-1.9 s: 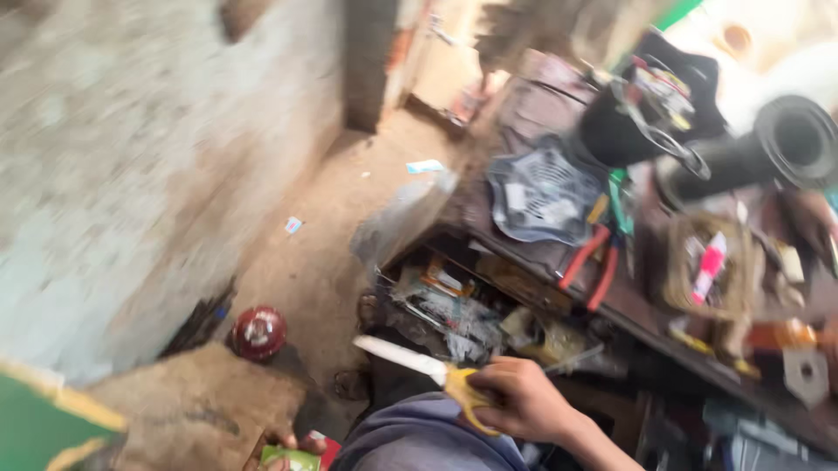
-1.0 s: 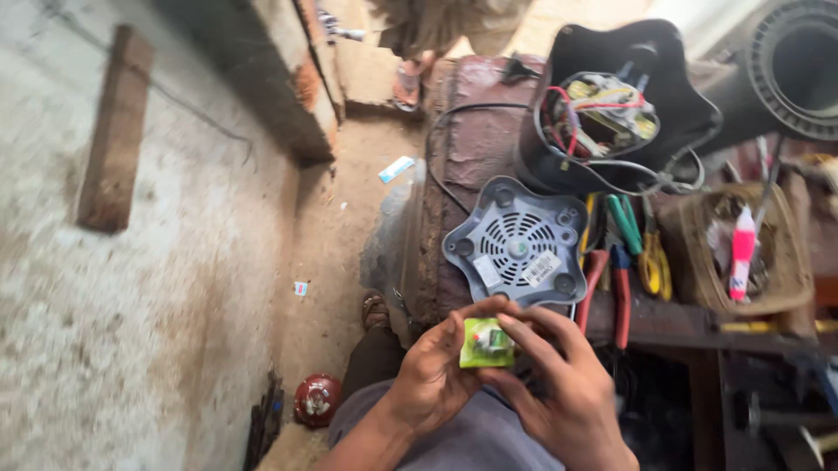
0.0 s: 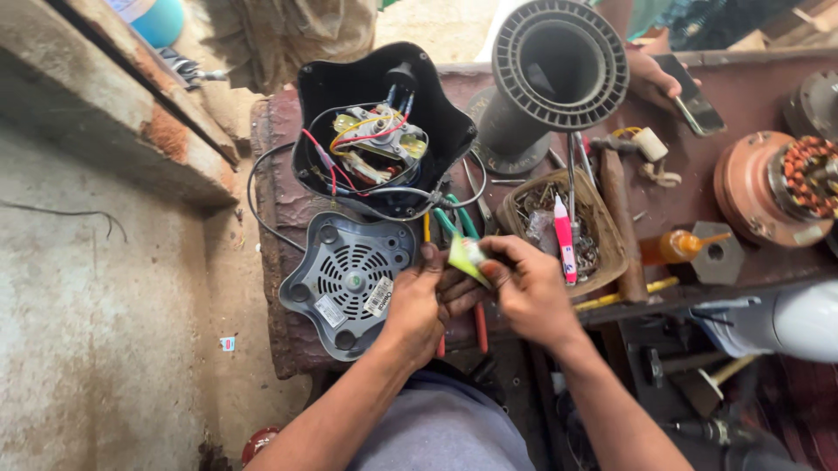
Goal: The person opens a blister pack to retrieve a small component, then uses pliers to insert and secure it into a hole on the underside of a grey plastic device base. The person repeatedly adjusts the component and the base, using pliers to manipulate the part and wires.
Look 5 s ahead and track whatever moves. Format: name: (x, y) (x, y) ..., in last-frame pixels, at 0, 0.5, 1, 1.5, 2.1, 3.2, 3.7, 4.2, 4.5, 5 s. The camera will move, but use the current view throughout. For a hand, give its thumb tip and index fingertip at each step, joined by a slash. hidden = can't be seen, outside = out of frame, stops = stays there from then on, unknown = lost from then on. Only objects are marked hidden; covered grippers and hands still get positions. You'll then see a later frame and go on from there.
green blister pack backing card: (469, 259) (476, 267) (464, 252) (439, 308) (232, 260) stops
clear plastic blister shell: (473, 251) (483, 260) (479, 236) (510, 239) (474, 312) hidden (472, 235) stops
small white switch with red button: (473, 251) (482, 260) (480, 238) (508, 239) (465, 314) (245, 334) (298, 327) (339, 334) (390, 368) (465, 354)
small metal ring nut: hidden hidden hidden hidden hidden (309, 344) (408, 324) (504, 304) stops
left hand: (434, 249)/(469, 255) (461, 267)/(469, 269) (458, 248)/(463, 256) (412, 312)/(422, 310) (191, 387)/(200, 376) (210, 287)/(266, 286) (278, 290)/(307, 293) (321, 300)/(359, 304) (371, 327)/(417, 328) (351, 309)/(333, 280)
right hand: (483, 265)/(481, 247) (498, 270)/(490, 250) (492, 248)/(478, 239) (512, 250)/(499, 234) (482, 323)/(450, 309) (423, 285)/(426, 269) (355, 356)/(361, 343) (508, 319)/(522, 306) (391, 398)/(408, 356) (457, 370)/(455, 342)

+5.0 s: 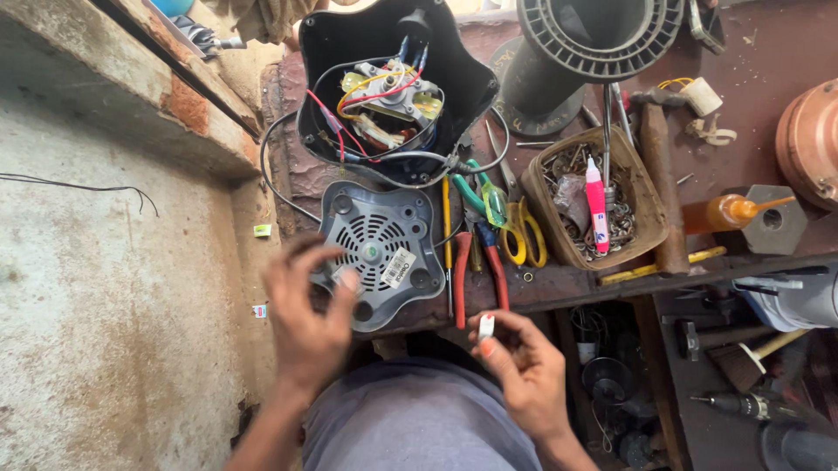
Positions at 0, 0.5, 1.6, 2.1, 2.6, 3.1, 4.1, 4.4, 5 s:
small white switch with red button: (486, 327) (460, 291) (411, 369) (466, 362) (612, 423) (663, 422) hidden hidden hidden
grey star-shaped plastic base: (372, 253) (376, 249) (338, 383) (398, 372) (539, 403) (583, 403) (393, 372) (368, 359) (366, 358)
small metal ring nut: (528, 276) (528, 276) (528, 276) (528, 276) hidden hidden (464, 339) (444, 333) (404, 320)
left hand: (366, 280)/(347, 251) (363, 194)/(339, 176) (338, 323)/(328, 286) (431, 308)/(411, 278) (538, 278)/(530, 271) (528, 280)/(532, 269) (452, 342)/(449, 326) (428, 330)/(434, 307) (391, 335)/(405, 311)
right hand: (478, 343)/(476, 315) (460, 299)/(455, 282) (416, 377)/(418, 344) (465, 390)/(474, 338) (611, 443)/(604, 406) (668, 439)/(652, 402) (469, 366)/(476, 303) (438, 356)/(454, 297) (455, 335)/(438, 297)

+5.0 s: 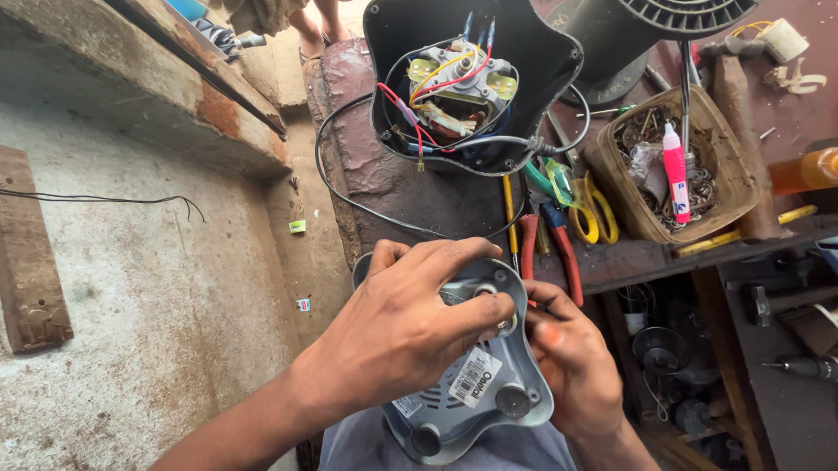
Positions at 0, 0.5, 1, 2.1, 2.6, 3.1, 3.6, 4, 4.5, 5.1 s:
grey star-shaped plastic base: (448, 356) (452, 366) (457, 375) (449, 379) (448, 385) (447, 397) (446, 407) (446, 409) (443, 406) (443, 402)
small metal ring nut: (505, 322) (511, 331) (514, 341) hidden hidden hidden hidden hidden hidden hidden
left hand: (488, 336)/(505, 312) (491, 345)/(509, 325) (493, 356)/(510, 339) (488, 358)/(495, 338) (476, 372)/(494, 341) (475, 387)/(499, 362) (476, 397)/(493, 372) (477, 398)/(492, 371) (477, 394)/(487, 370) (477, 389)/(488, 363)
right hand: (541, 328)/(512, 289) (515, 331)/(507, 308) (505, 342)/(513, 311) (503, 336)/(497, 314) (504, 339)/(496, 327) (505, 350)/(505, 344) (509, 357)/(494, 338) (512, 357)/(497, 327) (498, 361)/(494, 332) (505, 353)/(494, 325)

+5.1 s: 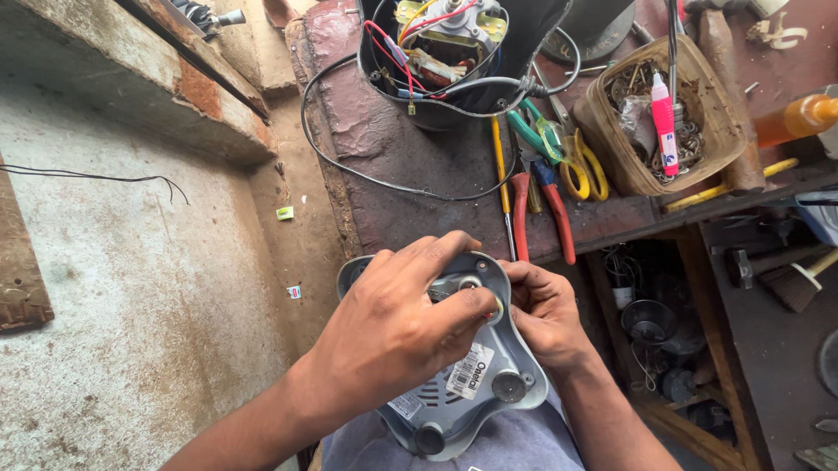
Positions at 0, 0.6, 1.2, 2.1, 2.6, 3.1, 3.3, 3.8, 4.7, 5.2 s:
left hand: (475, 331)/(486, 301) (469, 326)/(485, 301) (465, 324)/(482, 296) (461, 327)/(480, 295) (461, 328)/(473, 294) (463, 323)/(474, 294) (465, 322)/(478, 290) (462, 322)/(475, 291) (468, 315)/(477, 284) (470, 309)/(477, 277)
right hand: (500, 306)/(490, 280) (504, 301)/(492, 276) (496, 308)/(486, 282) (497, 287)/(494, 284) (487, 293)/(472, 285) (496, 297)/(491, 286) (485, 299)/(476, 284) (492, 290)/(485, 283) (490, 289)/(475, 277) (501, 278)/(484, 273)

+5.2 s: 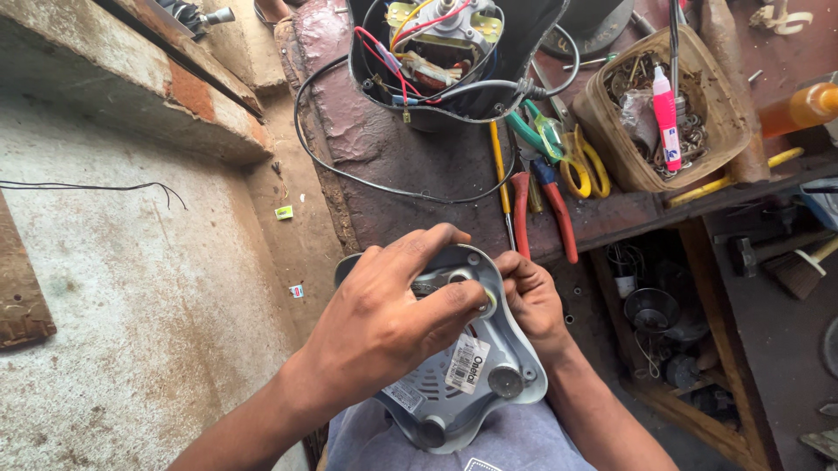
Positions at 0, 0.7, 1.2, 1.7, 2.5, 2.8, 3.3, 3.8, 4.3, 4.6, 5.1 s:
small white switch with red button: hidden hidden hidden hidden (473, 310) (473, 312) (476, 314) (467, 305) (458, 297) (454, 292) hidden
grey star-shaped plastic base: (440, 347) (439, 350) (439, 352) (439, 349) (433, 344) (432, 345) (435, 346) (436, 349) (433, 340) (416, 317) (439, 341)
left hand: (472, 321)/(479, 290) (474, 325)/(474, 296) (475, 331)/(475, 301) (479, 332)/(479, 302) (468, 359)/(469, 296) (470, 361)/(472, 300) (468, 365)/(478, 303) (469, 365)/(477, 302) (434, 345)/(442, 297) (412, 332)/(423, 289) (467, 354)/(467, 303)
right hand: (503, 283)/(485, 277) (500, 286)/(487, 280) (505, 292)/(472, 275) (512, 290)/(483, 288) (499, 286)/(471, 276) (498, 289)/(469, 290) (496, 288)/(474, 301) (495, 298)/(482, 284) (470, 303)/(450, 282) (471, 298)/(446, 286) (485, 291)/(461, 281)

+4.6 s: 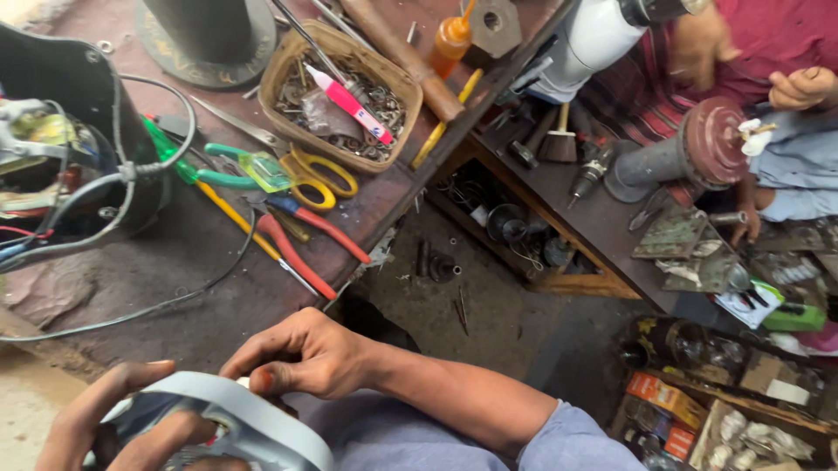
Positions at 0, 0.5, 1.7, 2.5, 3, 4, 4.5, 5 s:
small white switch with red button: (244, 385) hidden (223, 416) (263, 372) (285, 348) (333, 307) (240, 420) outside
grey star-shaped plastic base: (209, 442) (222, 465) outside outside (255, 429) (335, 389) outside outside
small metal ring nut: hidden hidden (190, 439) (256, 376) (286, 348) (334, 306) (240, 418) outside
green-handled pliers: (223, 166) (223, 166) (223, 166) (223, 166) (223, 166) (223, 166) (215, 167) (286, 148)
left hand: (226, 453)/(203, 408) (245, 466)/(196, 430) outside/(173, 441) (225, 460)/(170, 422) (226, 389)/(149, 313) (228, 346)/(305, 264) outside/(215, 408) outside/(134, 461)
right hand: (254, 385)/(233, 383) (258, 373)/(235, 375) (262, 366)/(245, 363) (257, 362)/(224, 357) (327, 362)/(279, 323) (377, 244)/(354, 231) (238, 163)/(172, 132) (243, 125)/(217, 98)

